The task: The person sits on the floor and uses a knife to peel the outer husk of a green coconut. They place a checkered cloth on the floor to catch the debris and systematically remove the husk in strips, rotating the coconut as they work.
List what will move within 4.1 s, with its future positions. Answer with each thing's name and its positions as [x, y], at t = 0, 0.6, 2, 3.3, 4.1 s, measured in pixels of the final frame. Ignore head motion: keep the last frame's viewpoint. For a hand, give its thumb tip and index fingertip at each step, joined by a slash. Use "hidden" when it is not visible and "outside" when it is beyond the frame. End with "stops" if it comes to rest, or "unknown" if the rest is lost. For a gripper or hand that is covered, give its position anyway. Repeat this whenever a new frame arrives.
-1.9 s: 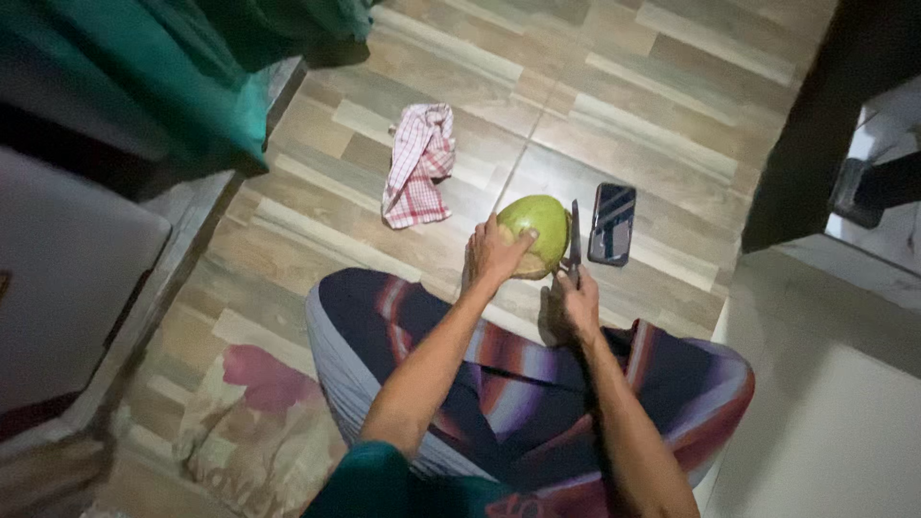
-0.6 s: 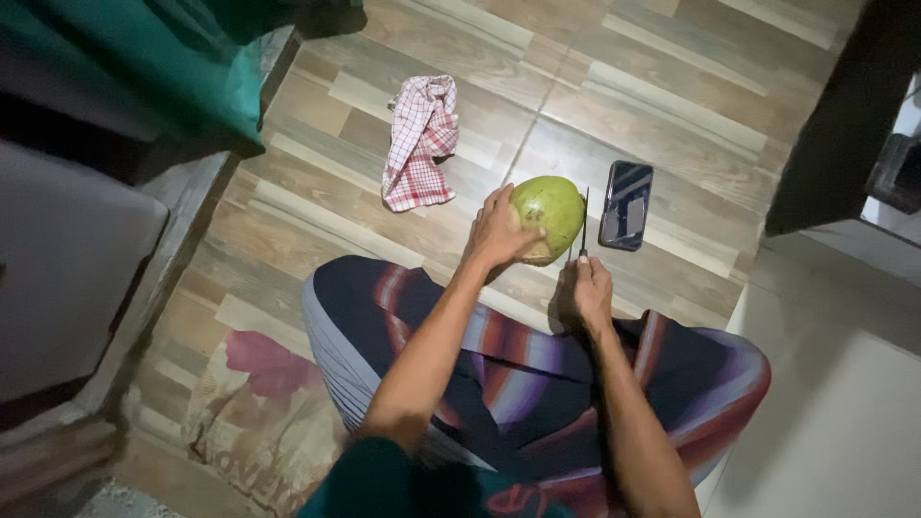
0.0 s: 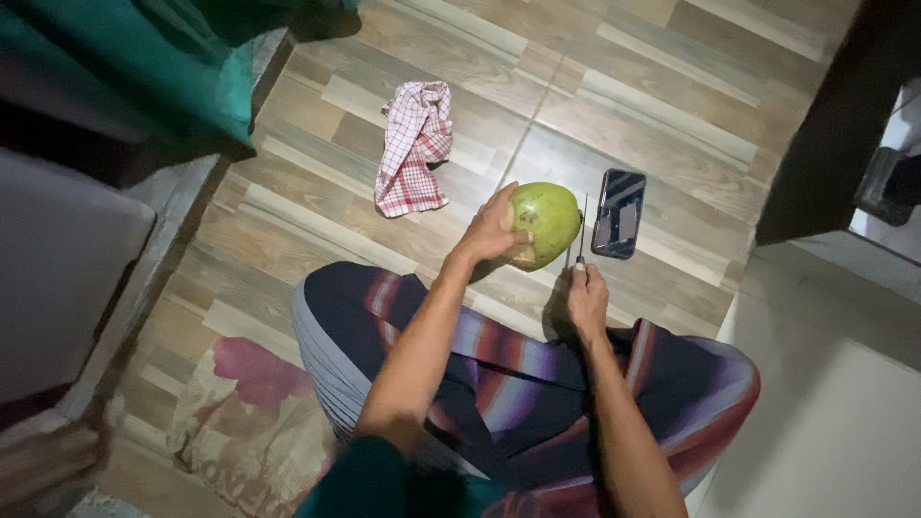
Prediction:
dark-bladed knife: [583, 239] [581, 241] [577, 244] [563, 245] [564, 236]
left hand: [530, 239]/[514, 182] [533, 246]/[532, 180] [551, 249]/[510, 186] [548, 245]/[528, 181] [541, 260]/[536, 193]

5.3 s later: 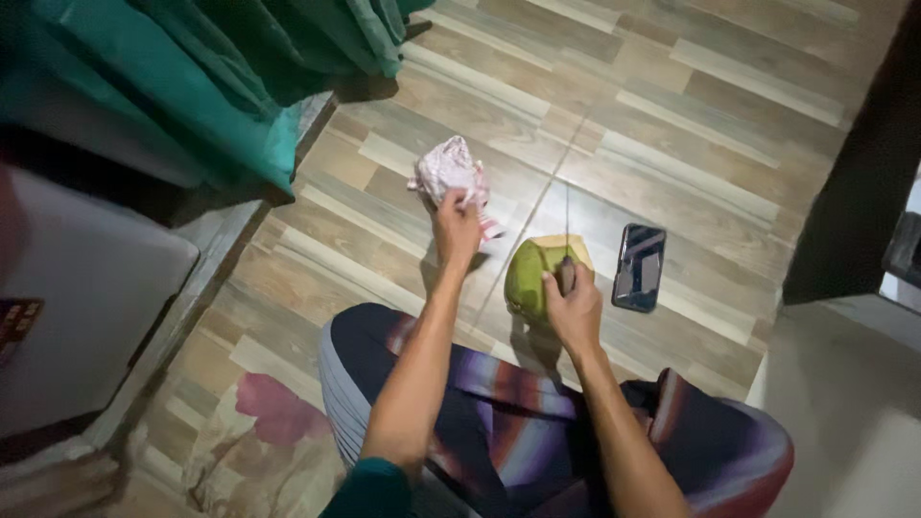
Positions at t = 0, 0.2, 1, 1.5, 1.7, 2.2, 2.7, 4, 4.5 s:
green coconut: [544, 275] [556, 298] [556, 298] [556, 298] [556, 298] [556, 298] [556, 298] [564, 292] [559, 332]
dark-bladed knife: [567, 245] [563, 223] [759, 117] [844, 72] [874, 59] [770, 232] [735, 250] [640, 238] [626, 269]
red and white checkered cloth: [452, 177] [528, 229] [567, 208] [576, 205] [569, 132] [577, 179] [574, 191] [574, 223] [574, 223]
left hand: [475, 203]/[472, 193] [525, 204]/[525, 198] [465, 190]/[469, 175] [443, 163]/[443, 144] [416, 47]/[406, 34] [456, 239]/[463, 228] [477, 236]/[471, 230] [540, 262]/[516, 258] [552, 310]/[512, 292]
right hand: [545, 272]/[565, 266] [549, 250]/[558, 220] [658, 192]/[663, 194] [792, 124]/[778, 122] [822, 74]/[796, 67] [732, 247]/[728, 255] [691, 272]/[693, 272] [605, 268]/[609, 262] [596, 308]/[598, 304]

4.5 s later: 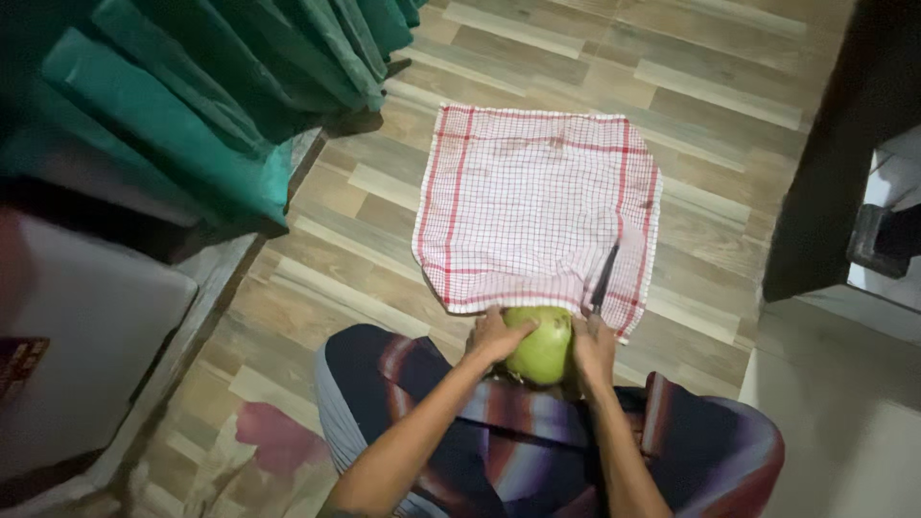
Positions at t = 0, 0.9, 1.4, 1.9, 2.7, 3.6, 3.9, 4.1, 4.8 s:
green coconut: [538, 342] [543, 298] [524, 305] [508, 303] [513, 312] [508, 310] [517, 311] [515, 313] [501, 303]
dark-bladed knife: [603, 279] [607, 226] [575, 260] [545, 296] [533, 325] [544, 306] [564, 305] [557, 303] [539, 281]
left hand: [535, 324]/[496, 310] [536, 273]/[509, 256] [524, 308]/[493, 275] [527, 344]/[481, 283] [527, 361]/[489, 291] [526, 348]/[481, 294] [510, 311]/[492, 289] [515, 318]/[491, 290] [496, 292]/[467, 287]
right hand: [579, 319]/[581, 315] [583, 262]/[580, 262] [550, 296]/[558, 294] [537, 331]/[539, 323] [548, 359]/[564, 362] [551, 337]/[562, 349] [555, 329]/[559, 346] [542, 334]/[546, 350] [530, 309]/[521, 321]

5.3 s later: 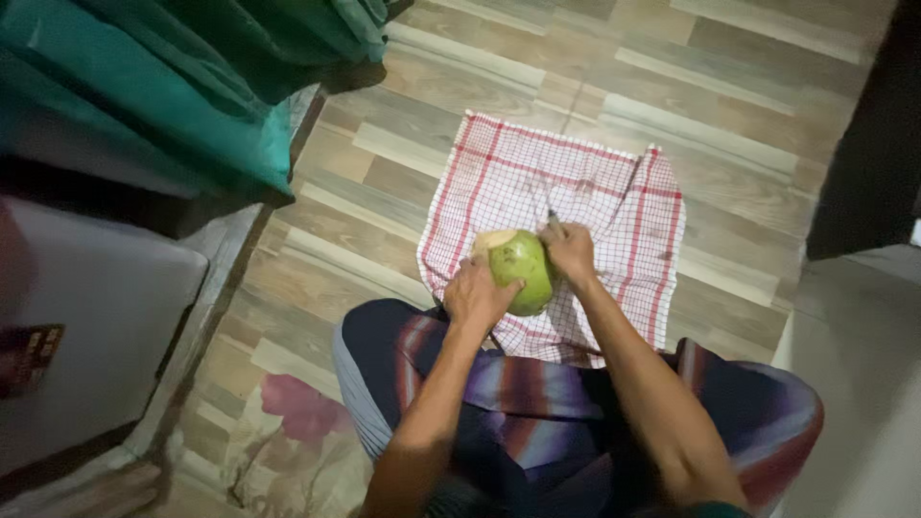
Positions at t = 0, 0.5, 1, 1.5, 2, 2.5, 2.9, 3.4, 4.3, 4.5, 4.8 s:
dark-bladed knife: [550, 213] [556, 274] [555, 275] [557, 277] [548, 278] [547, 277] [558, 273] [545, 278] [553, 283] [547, 285] [544, 283]
left hand: [523, 285]/[480, 259] [539, 286]/[494, 231] [536, 287]/[490, 226] [537, 288]/[497, 226] [534, 295]/[493, 230] stops
right hand: [543, 225]/[546, 240] [569, 305]/[573, 310] [560, 308]/[569, 318] [560, 312]/[571, 313] [556, 313]/[560, 321] [550, 307]/[563, 310] [560, 307]/[563, 317] [549, 307]/[558, 316] [564, 314]/[562, 325] [553, 322]/[560, 329] [548, 318]/[557, 327]

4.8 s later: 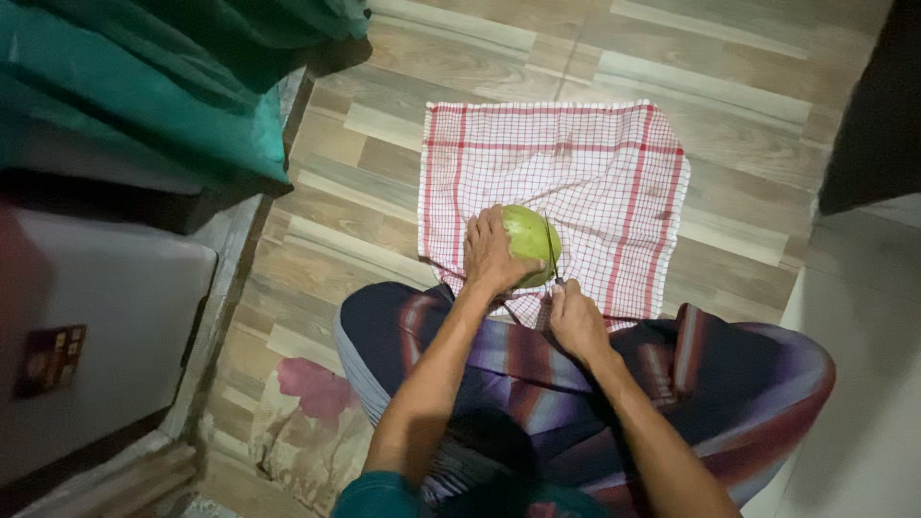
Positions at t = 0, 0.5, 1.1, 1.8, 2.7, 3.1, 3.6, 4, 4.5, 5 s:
green coconut: [524, 245] [525, 246] [526, 244] [530, 253] [518, 245] [515, 247] [496, 242] [512, 231] [514, 238] [511, 244]
dark-bladed knife: [551, 252] [552, 249] [554, 251] [575, 232] [586, 244] [564, 227] [591, 241] [567, 262] [540, 253] [522, 222]
left hand: [540, 266]/[497, 205] [545, 265]/[496, 204] [543, 264]/[501, 205] [540, 272]/[503, 214] [528, 265]/[495, 199] [521, 270]/[492, 199] [521, 259]/[480, 201] [531, 267]/[494, 202] [530, 278]/[494, 208] [538, 264]/[498, 212]
right hand: [556, 287]/[566, 296] [556, 276]/[570, 285] [553, 283]/[569, 290] [578, 285]/[585, 289] [588, 280]/[608, 272] [576, 254]/[587, 255] [595, 273]/[609, 271] [572, 279]/[581, 280] [547, 275]/[565, 279] [535, 258]/[554, 264]

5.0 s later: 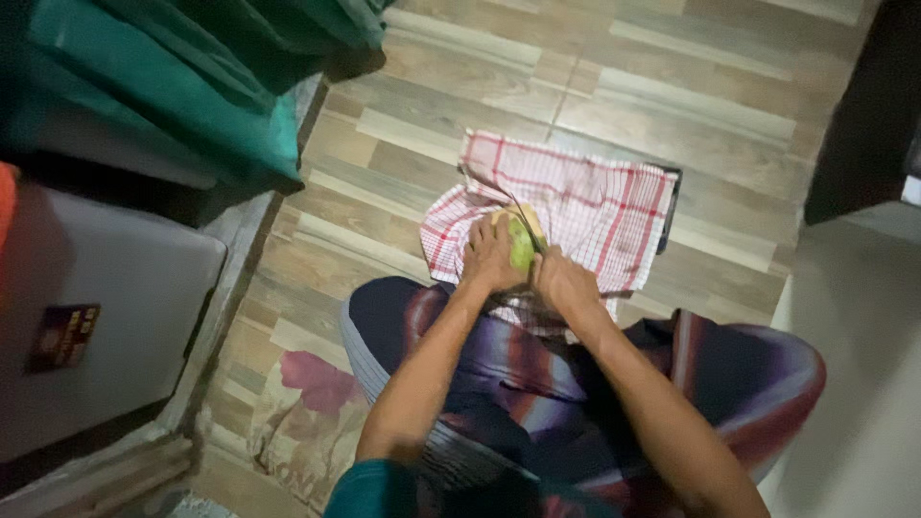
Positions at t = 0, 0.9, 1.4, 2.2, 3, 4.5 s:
dark-bladed knife: [524, 220] [533, 218] [555, 266] [528, 210] [541, 229] [547, 241]
right hand: [536, 255]/[554, 262] [540, 251]/[558, 259] [558, 286]/[574, 293] [539, 243]/[558, 248] [552, 257]/[566, 259] [549, 246]/[565, 258]

